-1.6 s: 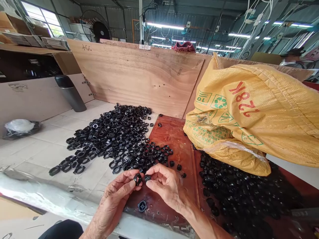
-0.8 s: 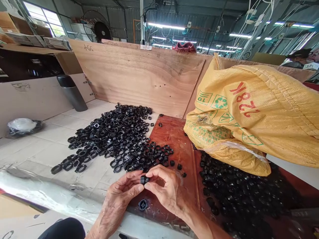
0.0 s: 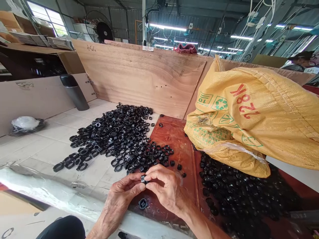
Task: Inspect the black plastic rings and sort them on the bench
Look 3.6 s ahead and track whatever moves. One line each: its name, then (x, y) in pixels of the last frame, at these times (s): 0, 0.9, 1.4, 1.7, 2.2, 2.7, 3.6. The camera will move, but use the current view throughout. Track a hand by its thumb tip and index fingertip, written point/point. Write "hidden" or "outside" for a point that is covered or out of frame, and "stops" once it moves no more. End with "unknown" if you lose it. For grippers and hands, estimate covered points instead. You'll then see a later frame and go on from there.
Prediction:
black plastic ring: (143, 179) (144, 180) (143, 179) (143, 180) (175, 208) stops
black plastic ring: hidden hidden hidden hidden (140, 177) (145, 184) (145, 182)
left hand: (146, 184)/(145, 177) (146, 184)/(145, 177) (144, 183)/(144, 176) (145, 184)/(146, 177) (142, 189)/(140, 193) (144, 185)/(147, 182) (146, 185)/(146, 178)
right hand: (148, 183)/(144, 182) (150, 175)/(151, 191) (149, 177)/(152, 189) (147, 183)/(146, 182) (165, 176)/(165, 176) (177, 184)/(180, 173) (162, 181)/(158, 177)

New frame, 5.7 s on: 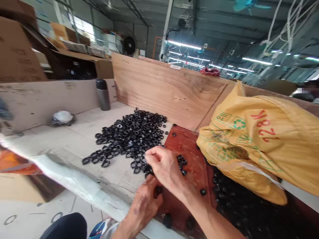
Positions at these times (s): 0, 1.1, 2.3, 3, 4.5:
right hand: (148, 155)/(146, 155) (171, 189)/(171, 183) (170, 191)/(169, 190) (173, 191)/(171, 191) (171, 192)/(170, 188)

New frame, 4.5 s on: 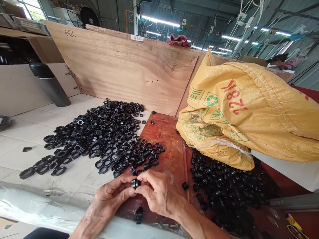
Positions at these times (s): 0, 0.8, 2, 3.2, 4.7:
black plastic ring: (134, 184) (135, 182) (137, 203) stops
right hand: (137, 188)/(137, 183) (139, 185)/(140, 183) (161, 174)/(161, 172) (140, 186)/(141, 179) (142, 185)/(139, 178)

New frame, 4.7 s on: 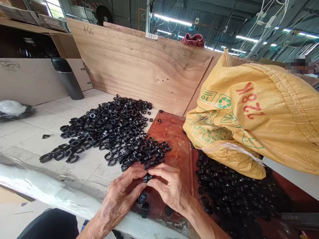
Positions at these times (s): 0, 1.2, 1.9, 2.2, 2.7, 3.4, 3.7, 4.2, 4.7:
black plastic ring: (146, 179) (146, 181) (145, 178) (147, 181) (165, 196) (165, 196) (165, 196) (165, 196) hidden
left hand: (143, 182)/(147, 174) (145, 183)/(148, 177) (142, 182)/(146, 177) (143, 185)/(150, 179) (148, 170)/(151, 163) (145, 170)/(147, 173) (148, 169)/(150, 160) (152, 172)/(153, 166) (153, 174)/(154, 169)
right hand: (149, 181)/(147, 174) (151, 175)/(154, 186) (149, 182)/(149, 182) (148, 183)/(149, 181) (160, 170)/(155, 157) (156, 174)/(153, 169) (155, 171)/(154, 164) (154, 170)/(153, 161) (154, 169)/(160, 180)

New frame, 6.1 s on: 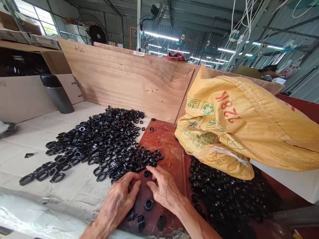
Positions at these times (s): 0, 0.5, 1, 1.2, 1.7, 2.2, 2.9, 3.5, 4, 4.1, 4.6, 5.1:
left hand: (138, 181)/(140, 182) (136, 176)/(141, 169) (138, 176)/(142, 169) (133, 175)/(137, 167) (134, 175)/(135, 176) (139, 182)/(139, 175) (139, 181)/(145, 175) (138, 182)/(138, 177) (141, 184)/(141, 178) (141, 185)/(142, 180) (141, 185)/(142, 181) (140, 183)/(140, 178)
right hand: (151, 183)/(146, 171) (146, 187)/(148, 182) (150, 178)/(149, 174) (150, 180)/(149, 177) (148, 188)/(144, 183) (147, 183)/(148, 177) (149, 181)/(147, 176) (146, 183)/(144, 178) (144, 184)/(144, 176) (144, 183)/(145, 173) (147, 179)/(150, 193) (145, 183)/(146, 192)

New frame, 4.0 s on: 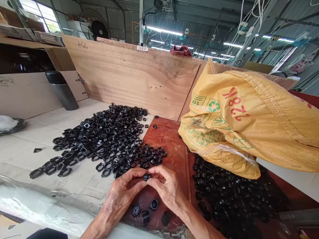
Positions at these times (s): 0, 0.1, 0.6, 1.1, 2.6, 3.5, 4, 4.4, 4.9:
black plastic ring: (146, 177) (146, 178) (146, 179) (145, 176) (150, 209) (150, 209) (150, 209) (150, 209) hidden
small black plastic insert: hidden hidden hidden hidden (154, 183) (146, 178) (139, 177) (139, 179) (138, 181)
left hand: (145, 181)/(146, 175) (146, 181)/(147, 176) (146, 181)/(147, 177) (144, 179)/(145, 174) (126, 180)/(118, 188) (134, 182)/(131, 184) (135, 186)/(132, 188) (131, 182)/(129, 188) (133, 186)/(134, 176)
right hand: (149, 180)/(148, 173) (148, 179)/(149, 169) (151, 175)/(154, 189) (150, 180)/(151, 189) (153, 186)/(150, 185) (145, 179)/(146, 176) (138, 182)/(140, 175) (139, 183)/(139, 176) (138, 186)/(137, 179)

